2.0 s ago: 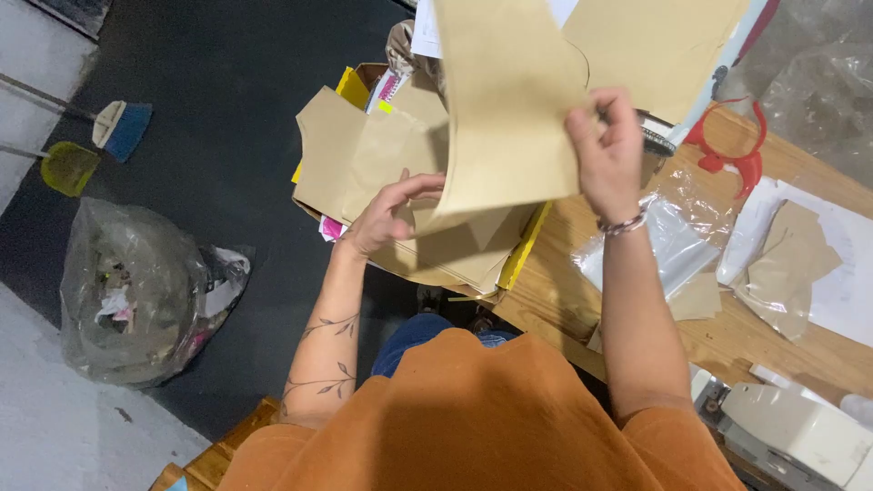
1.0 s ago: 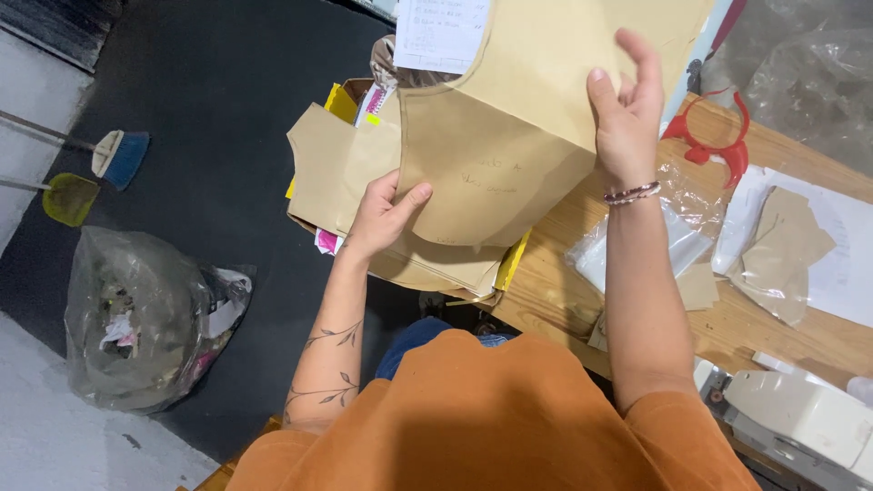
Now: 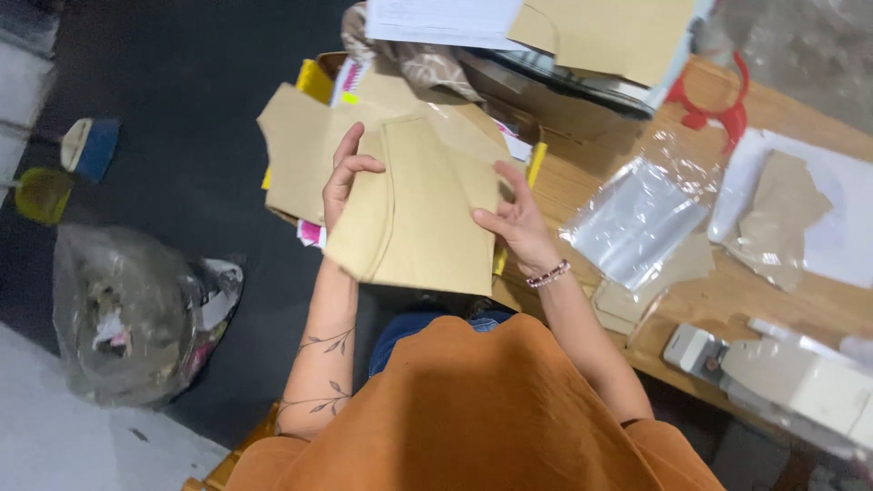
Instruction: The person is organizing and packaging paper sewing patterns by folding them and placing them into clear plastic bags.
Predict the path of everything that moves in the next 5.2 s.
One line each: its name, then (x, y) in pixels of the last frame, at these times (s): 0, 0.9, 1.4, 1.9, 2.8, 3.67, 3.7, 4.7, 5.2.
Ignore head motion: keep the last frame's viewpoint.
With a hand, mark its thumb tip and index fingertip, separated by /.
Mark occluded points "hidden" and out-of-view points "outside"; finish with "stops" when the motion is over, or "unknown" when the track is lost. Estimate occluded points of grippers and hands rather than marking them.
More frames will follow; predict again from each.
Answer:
folded brown paper pattern with curved edge: (416, 211) (689, 212) (667, 243) (570, 263) (526, 277) stops
folded brown paper pattern: hidden (446, 185) (446, 185) (446, 185) (405, 191) (410, 192) (412, 192) (426, 187) (437, 212)
left hand: (391, 186)/(381, 173) (592, 213)/(586, 208) (553, 246)/(555, 232) (365, 160)/(372, 144) (347, 182)/(351, 166) (322, 167)/(341, 172) (318, 165)/(343, 178) (350, 181)/(358, 157) (339, 173)/(324, 108)
right hand: (477, 210)/(502, 163) (684, 278)/(653, 285) (653, 258)/(669, 246) (582, 270)/(614, 267) (455, 201)/(475, 146) (503, 200)/(508, 195) (506, 201)/(512, 197) (519, 234)/(528, 234) (519, 236)/(526, 237)

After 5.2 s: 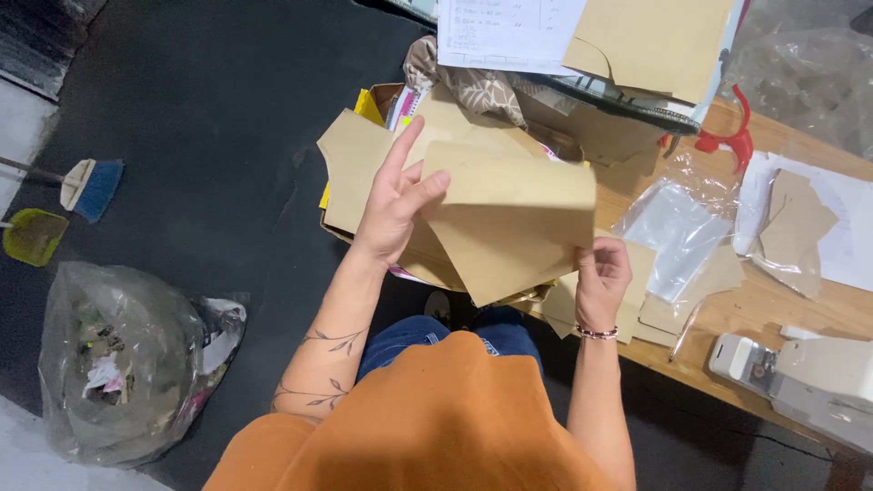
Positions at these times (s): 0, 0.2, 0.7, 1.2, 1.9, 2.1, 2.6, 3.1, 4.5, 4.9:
folded brown paper pattern: (516, 218) (506, 221) (496, 242) (532, 210) (647, 30) (640, 33) (657, 34) stops
large brown paper pattern with yellow tab: (457, 130) (457, 130) (457, 130) (457, 130) (457, 130) (457, 130) (467, 191) (470, 202) (473, 236) (472, 186)
left hand: (444, 175)/(418, 120) (446, 218)/(450, 165) (446, 226)/(460, 206) (468, 199)/(473, 191) (425, 197)/(427, 183) (408, 203)/(406, 190) (416, 226)/(404, 199) (404, 221)/(400, 207) (396, 242)/(404, 233) (408, 219)/(396, 210)
right hand: (584, 243)/(590, 245) (571, 248)/(580, 256) (578, 249)/(626, 235) (574, 213)/(588, 203) (699, 11)/outside (702, 20)/outside (533, 198)/(539, 169) (535, 203)/(562, 173) (529, 270)/(538, 254) (544, 253)/(561, 241)

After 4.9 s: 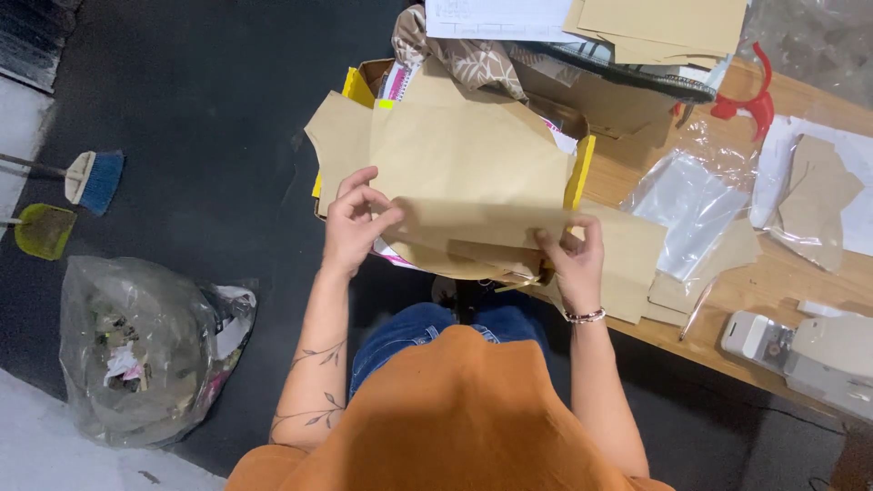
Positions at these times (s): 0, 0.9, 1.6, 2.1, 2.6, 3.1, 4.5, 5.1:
large brown paper pattern with yellow tab: (471, 170) outside outside stops
clear plastic bag: hidden hidden (795, 177) (744, 192) (808, 184) outside (830, 145) (784, 166)
left hand: (403, 210)/(390, 201) outside (652, 114)/(667, 104) (683, 247)/(686, 225) (779, 138)/(775, 130) (781, 149)/(743, 173) (669, 158)/(651, 129) (661, 153)/(629, 143)
right hand: (548, 238)/(566, 224) (633, 176)/(642, 166) (728, 145)/(723, 148) (705, 173)/(696, 176) (742, 172)/(738, 167) outside (708, 142)/(759, 54) (687, 166)/(714, 128)

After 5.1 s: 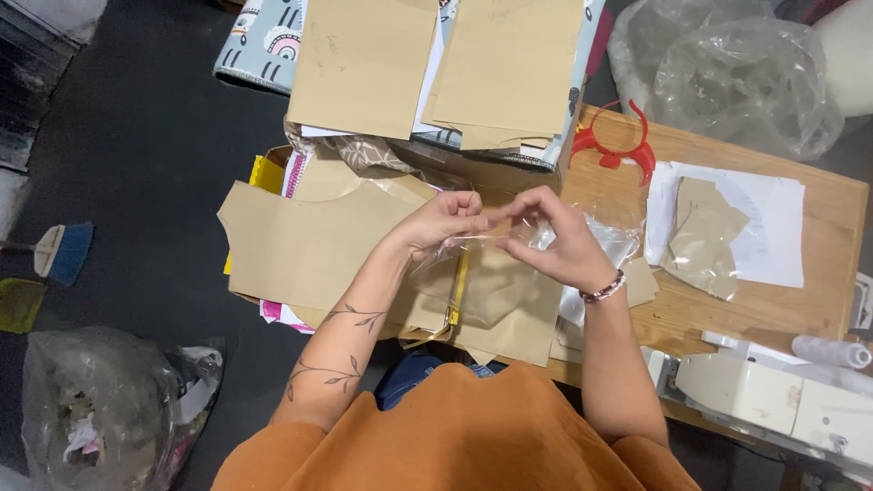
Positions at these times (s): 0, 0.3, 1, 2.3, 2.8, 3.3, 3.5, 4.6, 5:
folded brown paper pattern: (507, 61) (507, 61) (517, 62) (504, 69) (498, 80) outside (517, 28) hidden hidden
stack of brown paper patterns: (505, 82) (505, 82) (505, 82) (503, 70) (491, 78) (483, 54) (483, 54) (500, 50) (565, 114)
clear plastic bag: (477, 273) (482, 273) (461, 270) (470, 238) (466, 242) (473, 240) (476, 237) (485, 207) (502, 233)
left hand: (493, 227)/(467, 219) (482, 229)/(473, 211) (445, 258)/(450, 245) (465, 236)/(470, 229) (464, 237)/(469, 238) (472, 240)/(475, 234) (474, 234)/(478, 228) (481, 194)/(484, 206) (509, 202)/(491, 216)
right hand: (503, 241)/(513, 211) (508, 244)/(517, 243) (570, 97)/(581, 92) (535, 99)/(575, 75) (527, 55)/(547, 31) outside (521, 81)/(507, 72) (550, 46)/(556, 28) (605, 159)/(631, 134)

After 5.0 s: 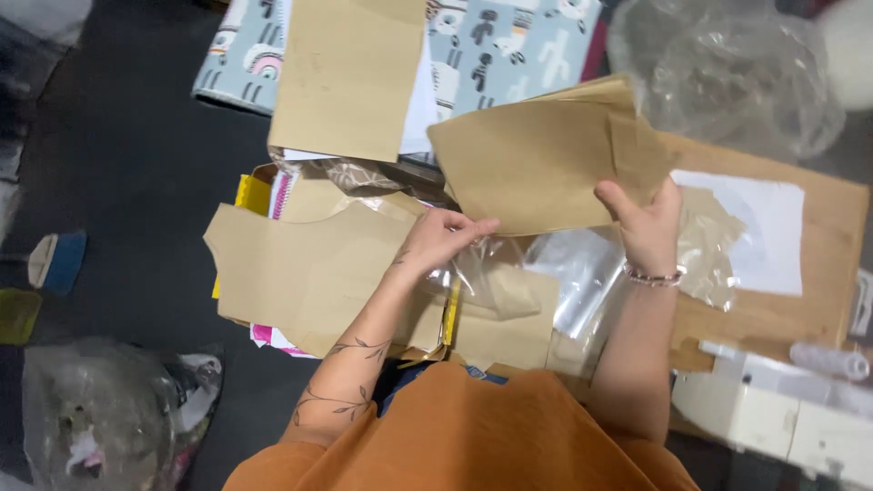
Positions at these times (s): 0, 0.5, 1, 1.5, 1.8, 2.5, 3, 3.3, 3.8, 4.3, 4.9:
stack of brown paper patterns: (546, 161) (550, 270) (557, 288) (719, 456) outside outside outside outside outside outside outside
clear plastic bag: (484, 280) (497, 302) (509, 322) (521, 342) (546, 348) (591, 409) (582, 394) (592, 400) (629, 462) (631, 481) outside
left hand: (496, 229)/(479, 240) (486, 267)/(480, 260) (459, 278)/(457, 280) (538, 384)/(566, 362) (590, 432)/(606, 386) (616, 476)/(640, 446) (643, 420)/(666, 393) (626, 431)/(638, 401) (681, 478)/(692, 472) outside outside
right hand: (595, 182)/(622, 156) (581, 282)/(604, 265) (581, 353)/(604, 335) outside outside outside outside outside outside outside outside

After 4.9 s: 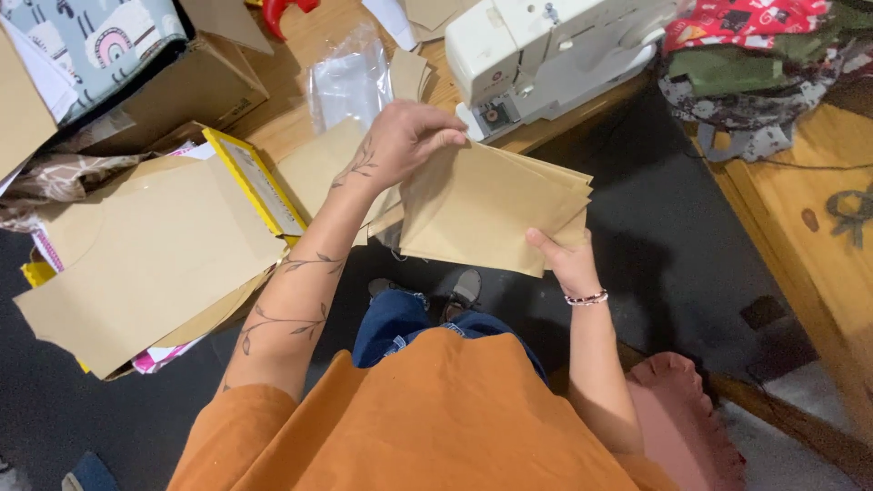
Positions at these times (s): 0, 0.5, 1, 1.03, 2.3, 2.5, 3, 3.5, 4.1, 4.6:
stack of brown paper patterns: (494, 207) (491, 200) (451, 180) (450, 179) (449, 234) (444, 227) (447, 206) (448, 191) (429, 187) (425, 182)
clear plastic bag: (402, 184) (395, 145) (369, 136) (367, 136) (346, 177) (347, 179) (353, 194) (370, 183) (384, 176) (387, 168)
left hand: (470, 139)/(468, 137) (429, 153)/(341, 109) (387, 183)/(370, 178) (387, 184)/(366, 175) (380, 201)/(377, 195) (369, 208)/(368, 197) (371, 220)/(372, 210) (413, 237)/(415, 229) (390, 199)/(379, 197) (390, 190)/(378, 183)
right hand: (529, 233)/(541, 208) (519, 232)/(540, 203) (487, 223)/(503, 197) (485, 224)/(501, 198) (484, 267)/(492, 247) (478, 259)/(485, 243) (471, 247)/(480, 232) (468, 235)/(484, 223) (452, 232)/(472, 210) (451, 231)/(472, 205)

